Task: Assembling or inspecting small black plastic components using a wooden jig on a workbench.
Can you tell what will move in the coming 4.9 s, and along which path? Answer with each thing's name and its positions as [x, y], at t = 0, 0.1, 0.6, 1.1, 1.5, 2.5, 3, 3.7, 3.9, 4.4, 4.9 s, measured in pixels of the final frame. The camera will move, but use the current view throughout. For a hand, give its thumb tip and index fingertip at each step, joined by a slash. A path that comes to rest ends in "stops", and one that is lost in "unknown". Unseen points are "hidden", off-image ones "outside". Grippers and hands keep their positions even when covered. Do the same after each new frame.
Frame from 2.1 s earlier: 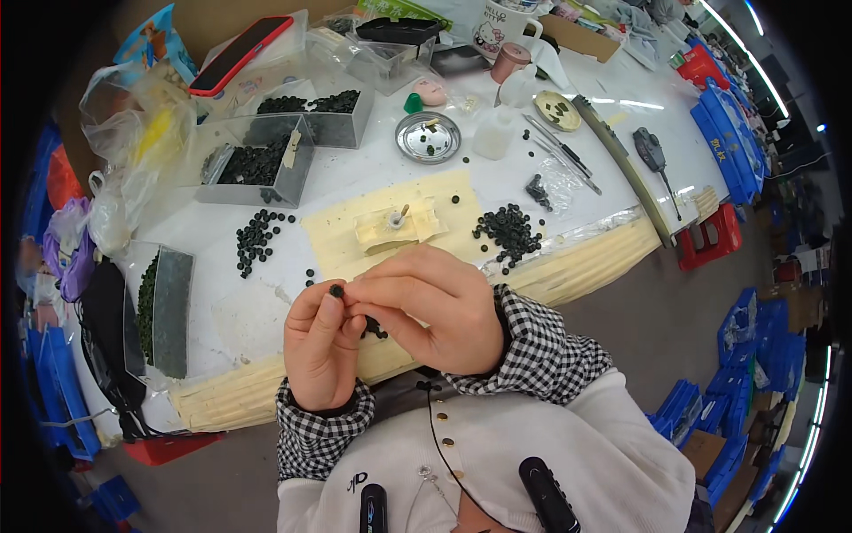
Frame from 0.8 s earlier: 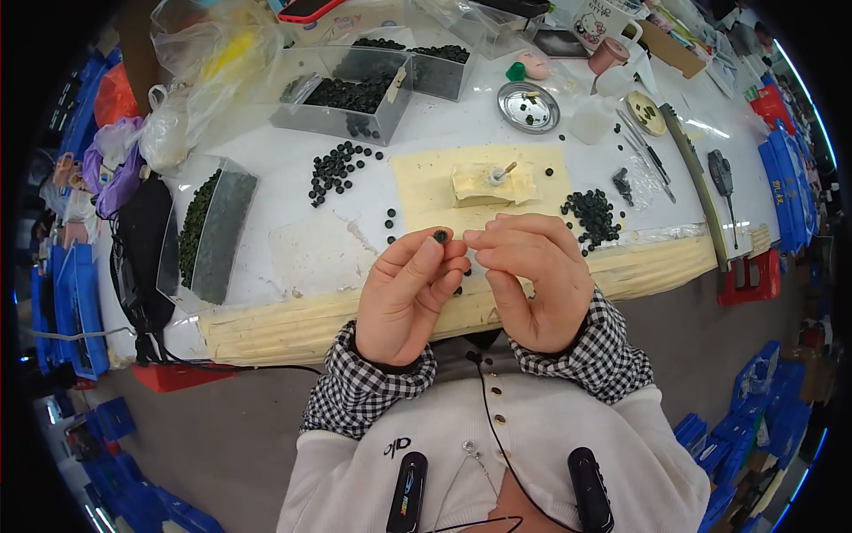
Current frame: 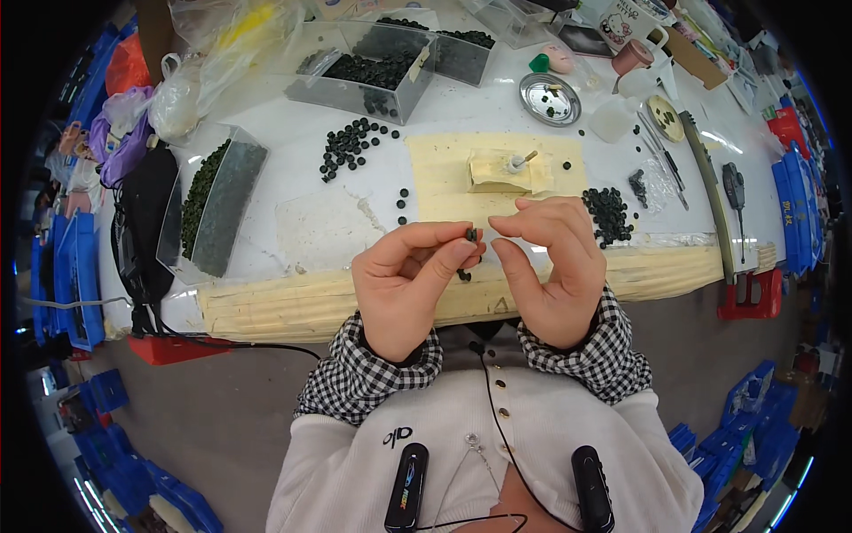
small black round component: [473, 235] [475, 236] [488, 237] [491, 240] [480, 235] [480, 237] [481, 237] [483, 231] stops
left hand: [461, 250]/[462, 225] [463, 252]/[464, 226] [475, 252]/[474, 227] [484, 251]/[482, 223] [475, 253]/[466, 225] [482, 257]/[464, 229] [483, 255]/[465, 229] [477, 249]/[472, 219] [469, 244]/[466, 211] [468, 248]/[467, 218] [476, 252]/[475, 216]

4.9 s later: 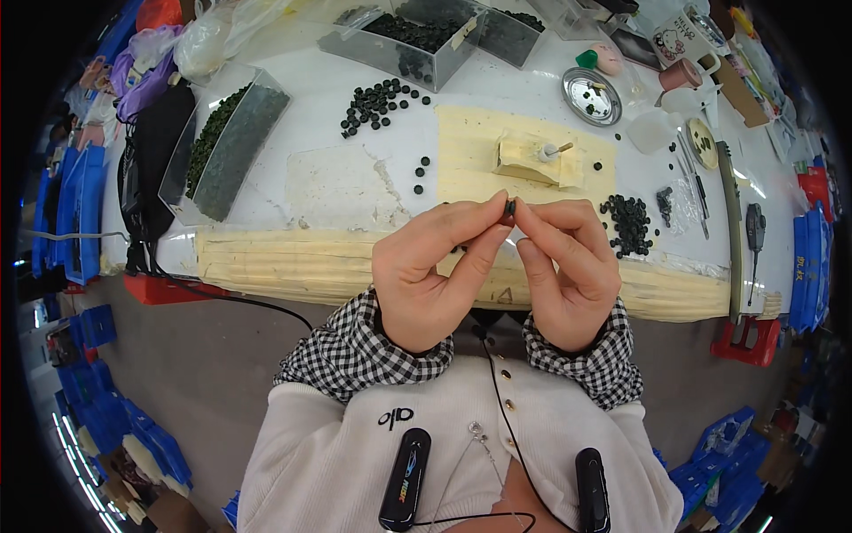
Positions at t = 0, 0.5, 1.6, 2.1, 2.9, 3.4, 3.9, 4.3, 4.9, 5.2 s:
small black round component: [510, 209] [508, 218] [515, 213] [500, 216] [413, 171] hidden hidden hidden hidden hidden
small black plastic disc: hidden hidden hidden hidden hidden hidden hidden [587, 211] [572, 213] [573, 220]
left hand: [493, 236]/[500, 197] [489, 253]/[498, 217] [494, 245]/[507, 202] [482, 234]/[484, 205] [424, 200]/[433, 186] [486, 248]/[498, 230] [480, 255]/[492, 238] [459, 221]/[480, 227] [454, 228]/[474, 209] [462, 227]/[482, 212]
right hand: [519, 245]/[515, 206] [522, 249]/[508, 217] [529, 238]/[520, 209] [537, 238]/[526, 211] [509, 235]/[498, 215] [517, 271]/[522, 259] [552, 263]/[563, 242] [597, 235]/[602, 216] [581, 227]/[586, 215] [588, 231]/[590, 222]

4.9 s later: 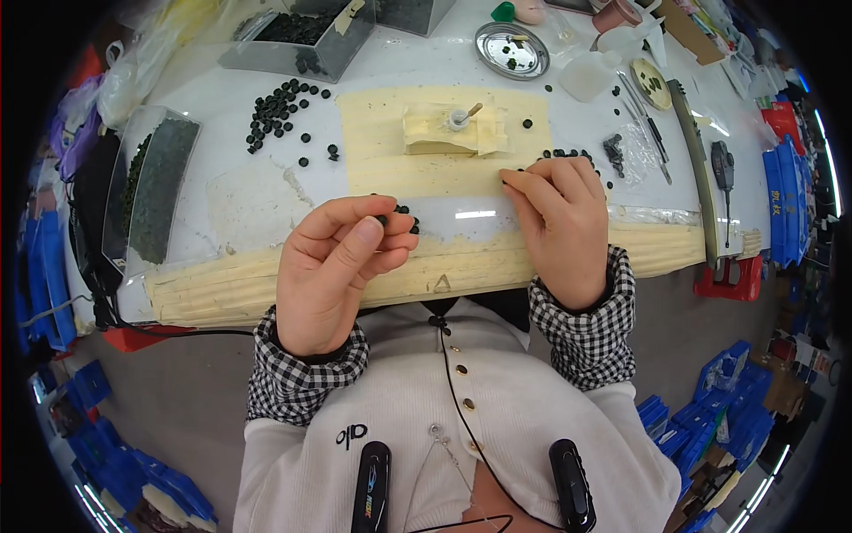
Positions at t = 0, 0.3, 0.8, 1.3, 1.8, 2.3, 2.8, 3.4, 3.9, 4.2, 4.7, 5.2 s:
small black round component: [382, 221] [390, 221] [410, 215] [414, 209] [434, 214] [424, 212] stops
small black plastic cap: hidden hidden [456, 214] [434, 198] [442, 204] hidden hidden hidden hidden hidden hidden hidden
left hand: [363, 226]/[383, 200] [372, 223]/[394, 201] [388, 222]/[411, 197] [404, 224]/[410, 191] [418, 231]/[418, 205] [412, 229]/[415, 197] [413, 236]/[411, 202] [412, 232]/[415, 208] [416, 236]/[416, 206] [416, 237]/[415, 209] [411, 232]/[414, 208] [410, 231]/[414, 207]
right hand: [518, 193]/[520, 179] [526, 196]/[526, 187] [465, 227]/[468, 207] [446, 213]/[445, 193] [450, 217]/[444, 200] [446, 234]/[434, 207] [444, 246]/[430, 216] stops

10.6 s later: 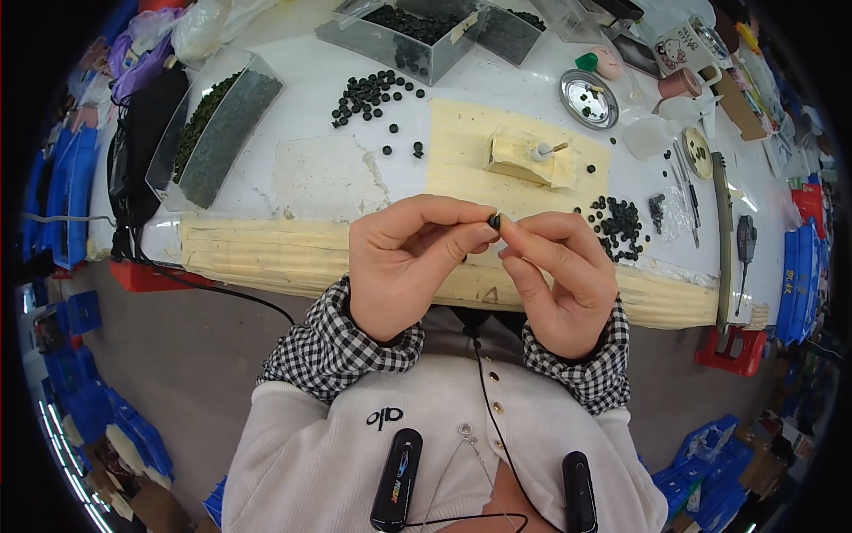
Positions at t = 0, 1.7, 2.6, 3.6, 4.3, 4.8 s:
small black round component: [494, 221] [482, 223] [462, 204] [463, 211] [459, 196] [466, 204]
thin wooden applicator stick: [559, 147] [531, 218] hidden [556, 140] stops
left hand: [476, 234]/[483, 211] [452, 220]/[481, 210] [433, 208]/[461, 194] [437, 207]/[463, 209] [449, 219]/[444, 185] [463, 226]/[458, 190]
right hand: [509, 257]/[505, 220] [568, 211]/[552, 201] [556, 143]/[568, 131] unknown

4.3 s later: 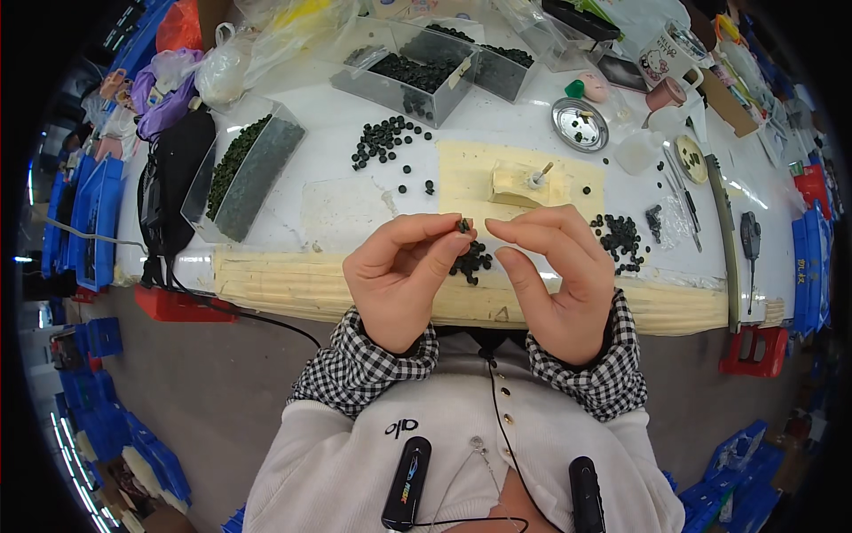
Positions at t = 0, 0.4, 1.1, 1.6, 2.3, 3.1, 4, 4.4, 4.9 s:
small black round component: [465, 225] [471, 232] [472, 241] [473, 235] [474, 235] [476, 226] [482, 219] [479, 224] [402, 210]
left hand: [458, 246]/[451, 216] [471, 251]/[463, 220] [471, 253]/[455, 232] [473, 251]/[457, 229] [477, 253]/[459, 228] [468, 242]/[469, 211] [470, 247]/[469, 207] [467, 245]/[465, 215] [405, 226]/[402, 210]
right hand: [507, 254]/[499, 224] [501, 259]/[484, 224] [499, 259]/[473, 219] [504, 256]/[486, 224] [504, 255]/[486, 229] [504, 256]/[487, 222] [501, 257]/[485, 214] [502, 258]/[486, 219] [543, 259]/[538, 242]

